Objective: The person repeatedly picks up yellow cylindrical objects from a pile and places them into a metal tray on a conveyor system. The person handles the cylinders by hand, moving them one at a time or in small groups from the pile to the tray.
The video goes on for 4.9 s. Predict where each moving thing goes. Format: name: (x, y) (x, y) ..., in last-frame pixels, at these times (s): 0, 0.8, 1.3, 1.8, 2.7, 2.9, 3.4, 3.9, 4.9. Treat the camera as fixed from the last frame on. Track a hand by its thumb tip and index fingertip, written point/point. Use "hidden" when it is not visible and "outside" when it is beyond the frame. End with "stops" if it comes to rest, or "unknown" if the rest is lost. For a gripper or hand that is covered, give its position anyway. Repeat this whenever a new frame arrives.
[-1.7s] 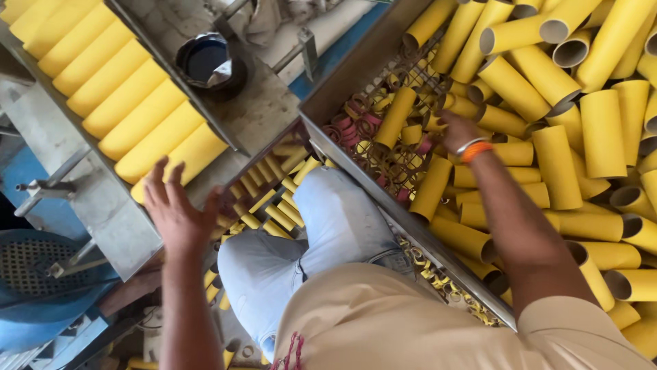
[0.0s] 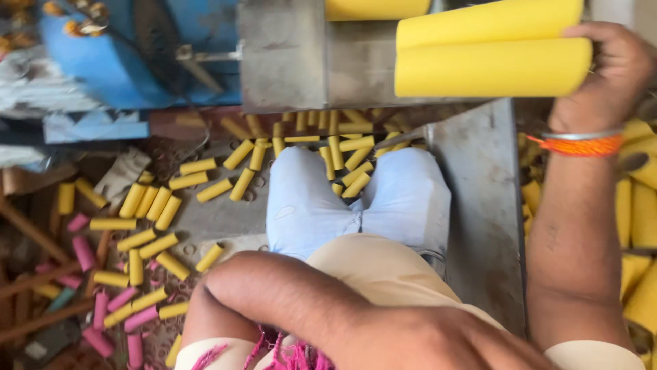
pair of yellow cardboard tubes: (491, 49) (387, 77) (372, 20) stops
pair of yellow cardboard tubes: hidden hidden hidden (576, 215) (439, 75) (389, 84) (368, 84) (374, 71) (372, 22)
pair of yellow cardboard tubes: hidden hidden hidden hidden hidden hidden hidden (521, 220) (483, 209)
right hand: (573, 48)/(578, 41) (635, 221)/(644, 217) (491, 222)/(494, 211) (597, 211)/(593, 199) (483, 70)/(486, 57) (433, 67)/(433, 59) (448, 72)/(450, 59) (562, 197)/(568, 190) (510, 213)/(519, 203)

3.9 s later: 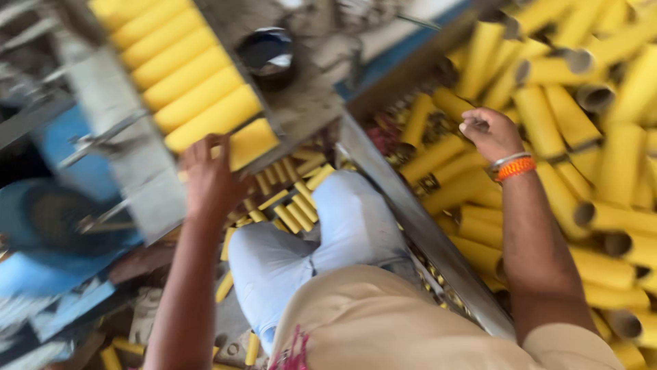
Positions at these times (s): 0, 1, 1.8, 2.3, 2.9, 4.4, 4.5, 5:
pair of yellow cardboard tubes: (224, 134) (154, 45) stops
pair of yellow cardboard tubes: (441, 166) (417, 168) (259, 122) (229, 135) (179, 82) stops
yellow cardboard tube: hidden hidden hidden hidden (414, 127) (259, 136) (251, 138) (198, 114)
yellow cardboard tube: hidden hidden hidden hidden (441, 117) (344, 150) (326, 149) (268, 173)
left hand: (250, 173)/(230, 138) (318, 217)/(309, 189) (275, 184)/(244, 157) (232, 177)/(206, 156) (412, 200)/(408, 165) (269, 161)/(247, 119) (258, 159)/(239, 119) (289, 183)/(261, 145)
right hand: (459, 129)/(461, 118) (442, 157)/(446, 144) (301, 87)/(290, 54) (337, 93)/(336, 81) (428, 161)/(438, 136) (380, 107)/(380, 83) (364, 109)/(361, 78) (290, 144)/(279, 117)

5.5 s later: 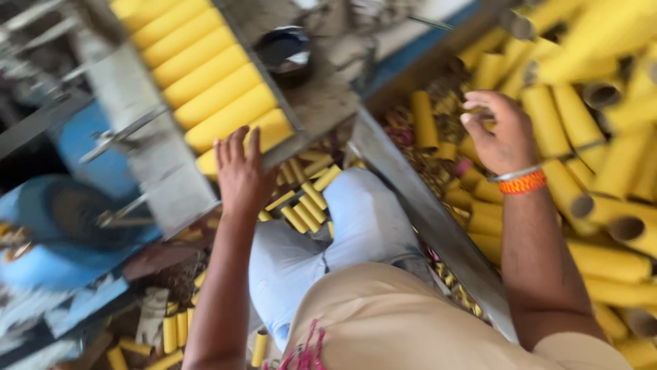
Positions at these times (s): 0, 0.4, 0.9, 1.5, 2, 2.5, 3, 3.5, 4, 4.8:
yellow cardboard tube: (246, 142) (232, 111) stops
pair of yellow cardboard tubes: hidden hidden (446, 126) (486, 106) (302, 114) (246, 124) (227, 116) stops
pair of yellow cardboard tubes: hidden hidden hidden hidden hidden hidden hidden (481, 153) (489, 141) (298, 133)
left hand: (282, 167)/(261, 129) (401, 203)/(404, 165) (419, 212)/(420, 174) (391, 214)/(385, 179) (314, 181)/(267, 140) (253, 158)/(225, 130) (418, 199)/(420, 163) (458, 201)/(452, 177) (455, 200)/(445, 179) (326, 175)/(289, 132)
right hand: (465, 123)/(470, 101) (431, 162)/(441, 136) (469, 140)/(466, 135) (510, 97)/(512, 96) (351, 81)/(348, 76) (373, 96)/(368, 83) (478, 188)/(483, 160) (507, 145)/(505, 140) (505, 128)/(498, 129) (340, 103)/(344, 80)

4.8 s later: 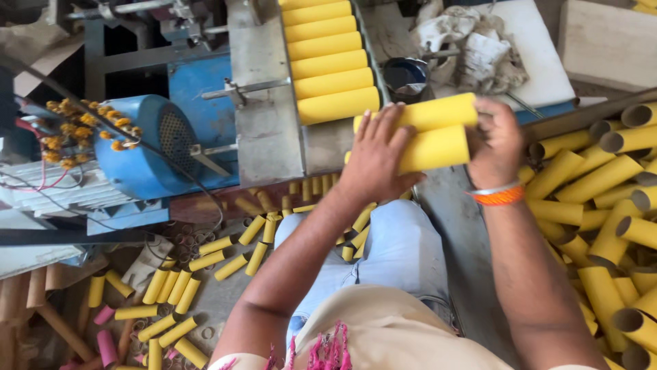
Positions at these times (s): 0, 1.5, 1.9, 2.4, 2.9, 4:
pair of yellow cardboard tubes: (416, 134) (349, 102) stops
pair of yellow cardboard tubes: hidden (463, 242) (501, 217) (546, 158) (405, 133) (334, 76)
left hand: (423, 178)/(412, 129) (464, 241)/(469, 212) (442, 242)/(444, 214) (410, 226)/(406, 198) (373, 200)/(362, 168) (480, 251)/(492, 210)
right hand: (461, 125)/(474, 108) (472, 273)/(470, 267) (519, 251)/(517, 243) (614, 161)/(613, 152) (447, 121)/(460, 98) (490, 218)/(493, 198)

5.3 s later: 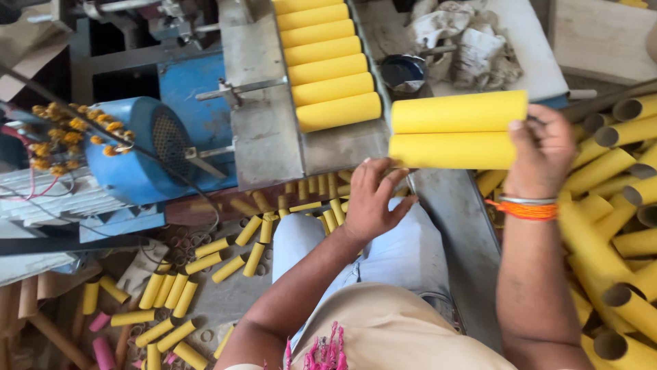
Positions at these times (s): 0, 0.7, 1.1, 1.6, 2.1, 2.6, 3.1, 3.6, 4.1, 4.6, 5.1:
pair of yellow cardboard tubes: (457, 131) (356, 124) (337, 131) (328, 102) stops
pair of yellow cardboard tubes: hidden hidden hidden hidden hidden (478, 243) (495, 234) (513, 203) (364, 117) (337, 133) (318, 88)
left hand: (412, 201)/(405, 172) (338, 156)/(343, 128) (330, 163)/(317, 131) (461, 230)/(466, 200) (480, 237)/(475, 218) (479, 234)/(473, 213) (483, 234)/(472, 217) (488, 237)/(492, 187) (375, 158)/(367, 116) (336, 169)/(327, 127) (490, 218)/(493, 196)
right hand: (518, 122)/(532, 110) (394, 110)/(395, 97) (406, 112)/(408, 102) (495, 214)/(505, 200) (441, 193)/(447, 171) (484, 234)/(489, 215) (508, 241)/(516, 221) (542, 192)/(545, 165) (402, 101)/(407, 79) (472, 133)/(480, 123) (482, 212)/(506, 186)

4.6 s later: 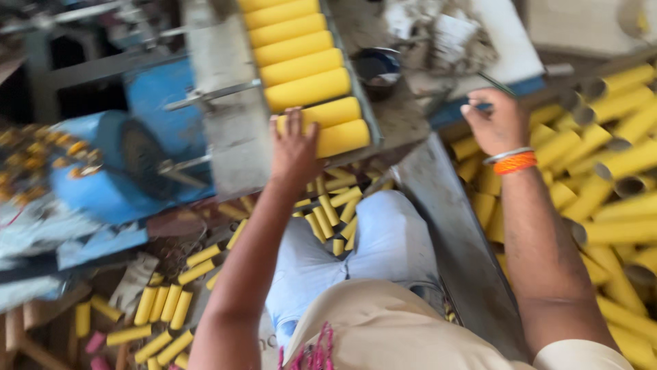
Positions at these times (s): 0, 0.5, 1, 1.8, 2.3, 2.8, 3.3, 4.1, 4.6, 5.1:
pair of yellow cardboard tubes: (326, 126) (301, 77) stops
pair of yellow cardboard tubes: hidden (490, 152) (477, 158) (531, 124) (327, 119) (307, 103) stops
pair of yellow cardboard tubes: hidden hidden hidden hidden hidden (528, 174) (519, 183) (506, 176) (442, 121) (316, 125)
left hand: (329, 164)/(315, 122) (490, 197)/(491, 175) (491, 188)/(480, 174) (473, 182)/(464, 128) (320, 155)/(302, 117) (417, 174)/(410, 139) (494, 206)/(488, 183) (502, 197)/(495, 166) (418, 183)/(405, 138) (314, 159)/(300, 122)
right hand: (464, 112)/(471, 100) (479, 189)/(501, 160) (497, 144)/(511, 125) (581, 123)/(600, 105) (346, 102)/(350, 88) (491, 195)/(505, 178) (545, 168)/(571, 146) (537, 170)/(535, 163) (499, 107)/(505, 93) (384, 107)/(387, 98)

